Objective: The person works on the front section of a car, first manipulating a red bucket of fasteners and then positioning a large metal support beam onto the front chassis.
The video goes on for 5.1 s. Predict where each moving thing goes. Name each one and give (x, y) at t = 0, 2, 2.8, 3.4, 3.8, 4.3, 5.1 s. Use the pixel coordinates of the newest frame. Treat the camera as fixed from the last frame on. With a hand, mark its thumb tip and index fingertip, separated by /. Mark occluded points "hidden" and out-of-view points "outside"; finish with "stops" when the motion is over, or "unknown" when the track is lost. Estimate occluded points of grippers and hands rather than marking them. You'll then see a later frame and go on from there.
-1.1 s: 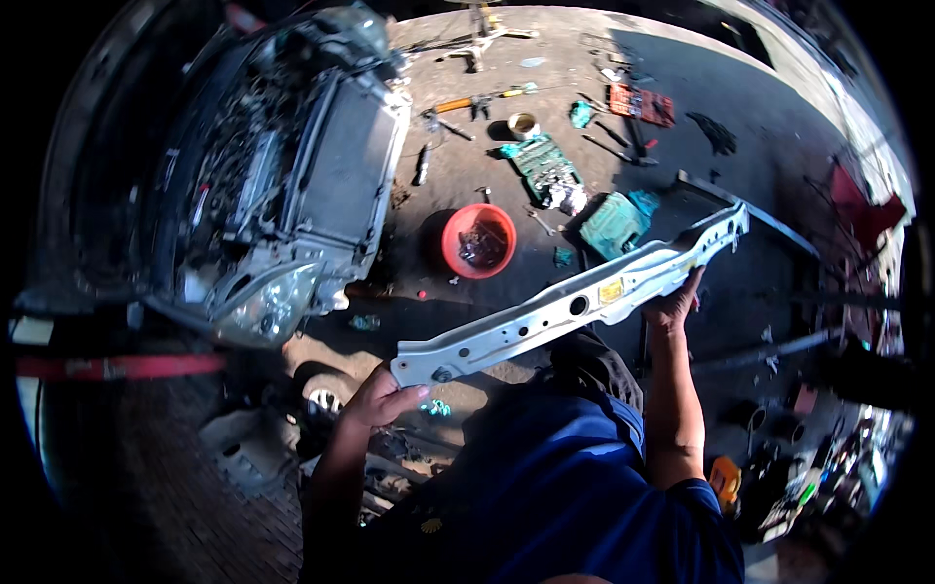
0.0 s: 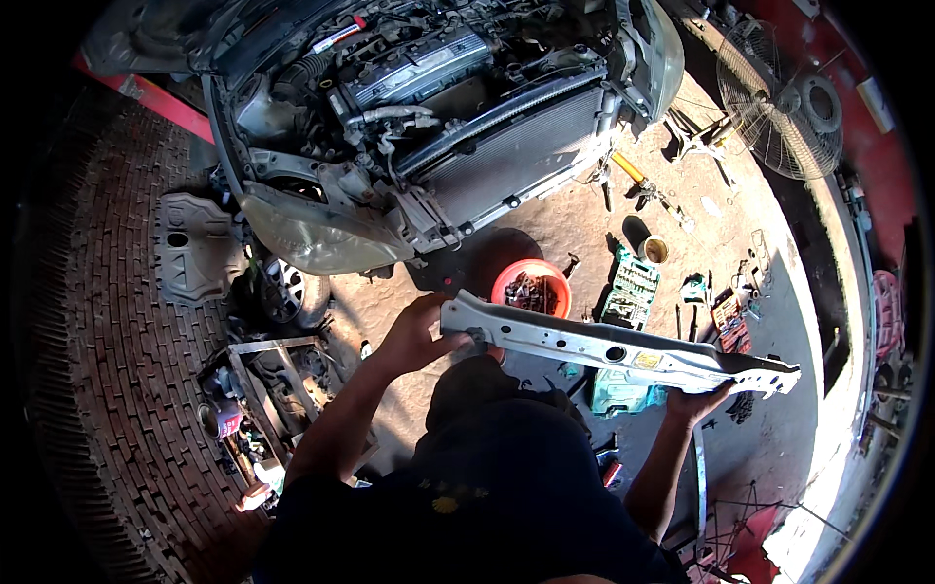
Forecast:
silver metal support beam: (614, 352) (590, 146) (543, 104) (545, 105) (542, 94) (533, 82) (494, 91)
left hand: (462, 343)/(461, 306) (435, 197)/(438, 194) (459, 101)/(490, 105) (453, 112)/(484, 127) (438, 114)/(479, 131) (424, 110)/(464, 120) (331, 176)/(351, 125)
right hand: (734, 384)/(722, 355) (741, 125)/(704, 118) (652, 93)/(622, 89) (613, 84)/(591, 100) (621, 81)/(592, 91) (592, 68)/(577, 81) (587, 92)/(559, 88)

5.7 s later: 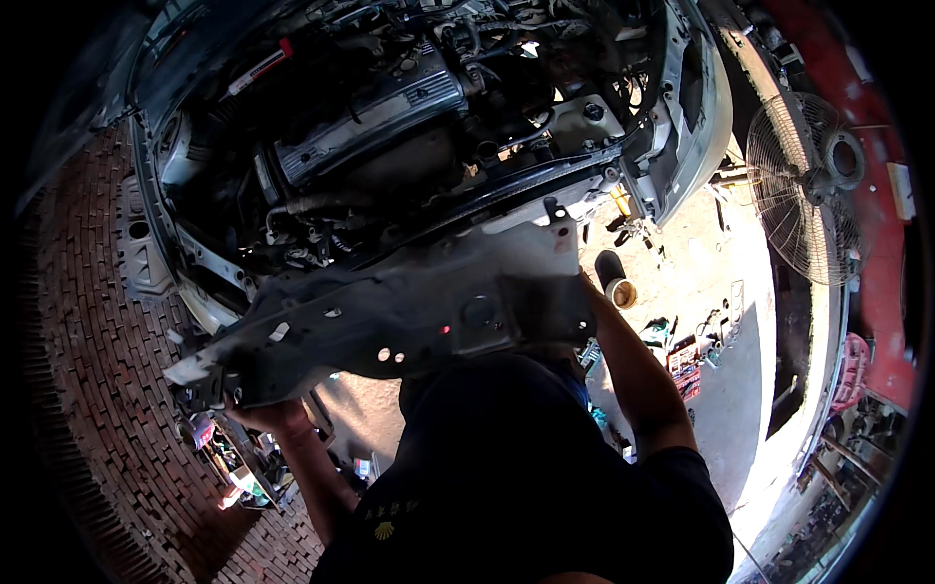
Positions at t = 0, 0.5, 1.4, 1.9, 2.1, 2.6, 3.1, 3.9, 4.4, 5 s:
silver metal support beam: (402, 310) (348, 309) (359, 283) (373, 286) (409, 288) (476, 283) (475, 313) (441, 266) (455, 247) (439, 239)
left hand: (227, 394)/(233, 349) (216, 410)/(213, 369) (215, 362)/(216, 310) (242, 371)/(225, 304) (271, 392)/(237, 319) (304, 401)/(294, 333) (321, 376)/(344, 339) (330, 334)/(343, 265) (329, 306)/(344, 258) (314, 314)/(319, 262)
right hand: (542, 263)/(529, 255) (527, 186)/(522, 163) (621, 229)/(620, 222) (618, 245)/(625, 230) (610, 246)/(619, 233) (618, 250)/(614, 226) (633, 258)/(621, 215) (654, 192)/(629, 180) (646, 128)/(628, 127) (681, 111)/(667, 108)

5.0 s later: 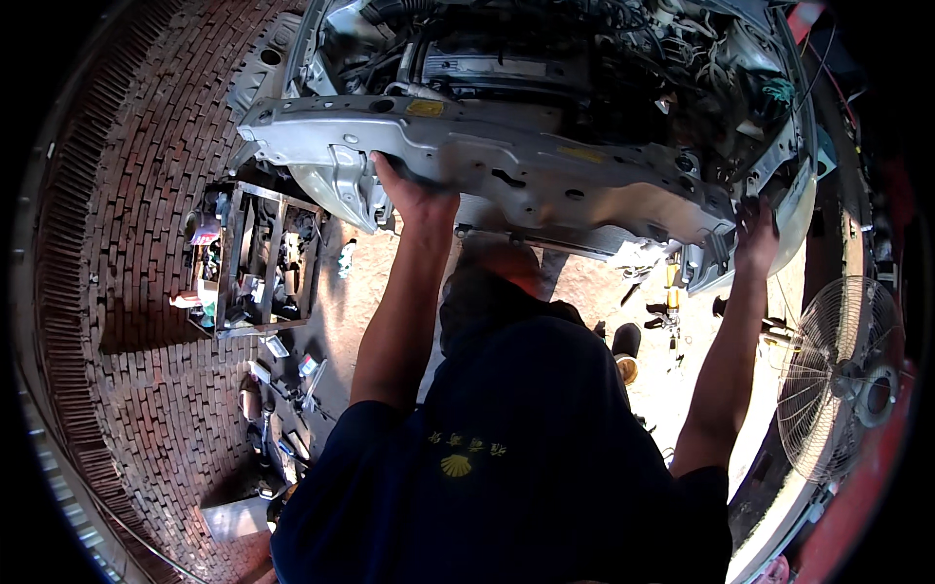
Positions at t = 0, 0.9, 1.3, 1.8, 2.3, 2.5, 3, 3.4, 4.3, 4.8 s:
silver metal support beam: (504, 164) (514, 163) (532, 172) (544, 176) (544, 176) (548, 175) (526, 168) (524, 169) (545, 171) (547, 175)
left hand: (375, 154)/(407, 125) (385, 147)/(418, 125) (399, 152)/(434, 128) (418, 151)/(449, 129) (403, 155)/(436, 136) (406, 147)/(440, 129) (405, 154)/(436, 128) (399, 147)/(433, 119) (415, 143)/(444, 120) (420, 152)/(455, 125)
right hand: (757, 201)/(747, 195) (684, 236)/(670, 208) (668, 225)/(645, 196) (669, 224)/(654, 198) (644, 194)/(622, 169) (627, 184)/(601, 159) (577, 202)/(553, 169) (575, 209)/(549, 176) (584, 201)/(563, 180) (612, 196)/(584, 179)

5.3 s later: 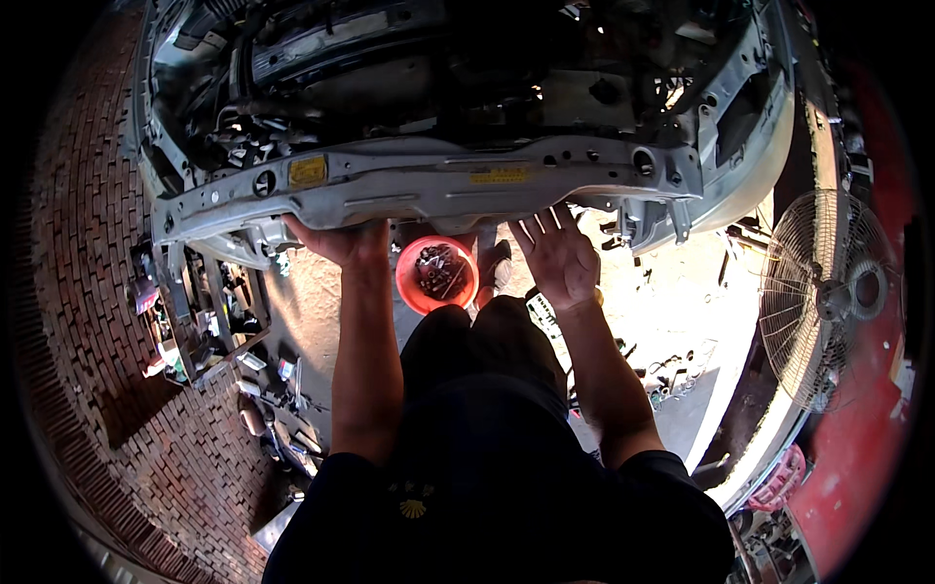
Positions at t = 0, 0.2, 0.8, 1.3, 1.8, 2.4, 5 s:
silver metal support beam: (431, 180) (435, 187) (409, 171) (416, 154) (413, 157) (406, 170) (403, 151)
left hand: (279, 214)/(309, 162) (288, 218)/(314, 171) (315, 200)/(354, 171) (346, 170)/(368, 166) (346, 174)/(368, 166) (303, 259)/(313, 250) (260, 217)/(251, 177)
right hand: (573, 224)/(550, 195) (589, 199)/(547, 177) (578, 154)/(545, 164) (579, 144)/(545, 154) (494, 185)/(469, 197) (413, 164)/(420, 173) (355, 177)/(372, 108)

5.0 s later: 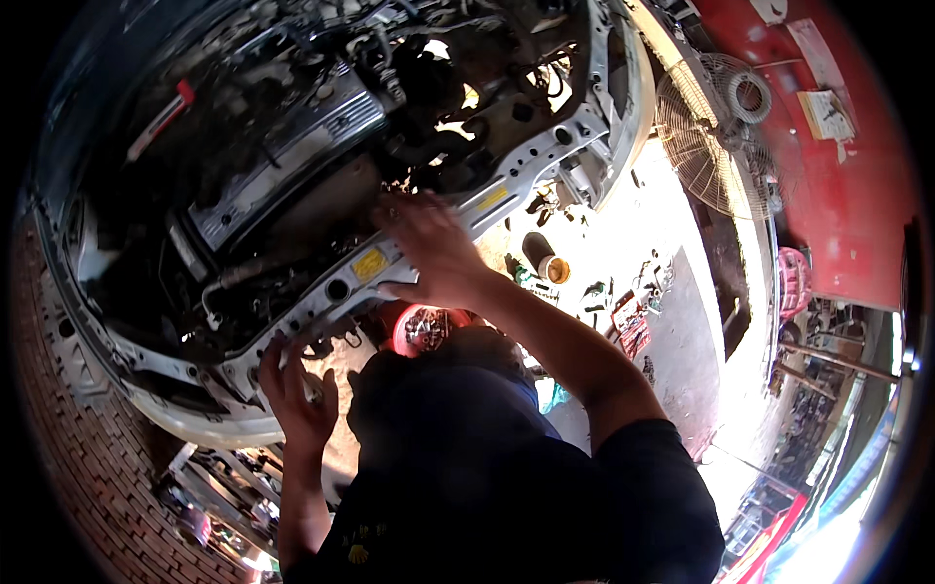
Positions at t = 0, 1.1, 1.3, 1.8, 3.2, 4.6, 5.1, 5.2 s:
silver metal support beam: (431, 238) (483, 197) (483, 196) (485, 201) (462, 202) (412, 250) stops
left hand: (325, 370)/(296, 339) (333, 310)/(309, 268) (336, 310)/(311, 267) (341, 307)/(316, 266) (342, 307)/(317, 266) (341, 336)/(351, 324) stops
right hand: (394, 282)/(384, 216) (593, 171)/(580, 168) (591, 156)/(578, 158) (593, 156)/(581, 161) (538, 175)/(532, 170) (453, 315)/(443, 313) (381, 280)/(379, 280) (378, 280)/(379, 278)

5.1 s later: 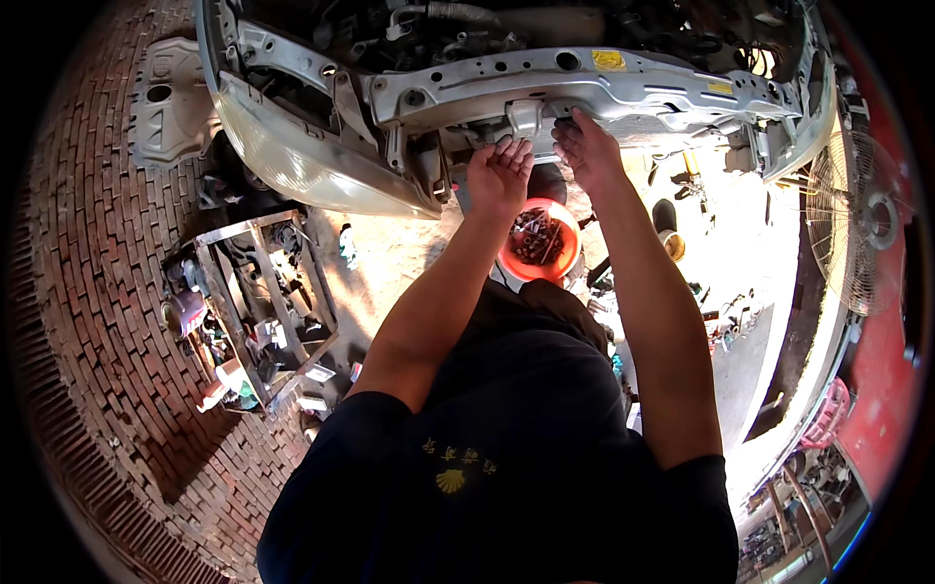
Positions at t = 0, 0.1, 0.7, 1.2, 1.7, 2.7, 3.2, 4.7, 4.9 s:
black hose fitting: hidden hidden hidden (472, 9) (472, 9) (438, 17) outside stops
left hand: (491, 146)/(507, 140) (490, 147)/(507, 140) (486, 147)/(507, 136) (518, 183)/(523, 173) (458, 97)/(474, 64) (434, 58)/(431, 29) (478, 108)/(460, 18) (481, 79)/(481, 53) (480, 90)/(487, 47)
right hand: (574, 110)/(566, 115) (571, 109)/(567, 113) (582, 136)/(571, 141) (613, 219)/(603, 220) (598, 229)/(588, 229) (487, 34)/(499, 39) (481, 74)/(504, 45) (499, 73)/(495, 52) (497, 72)/(488, 50)

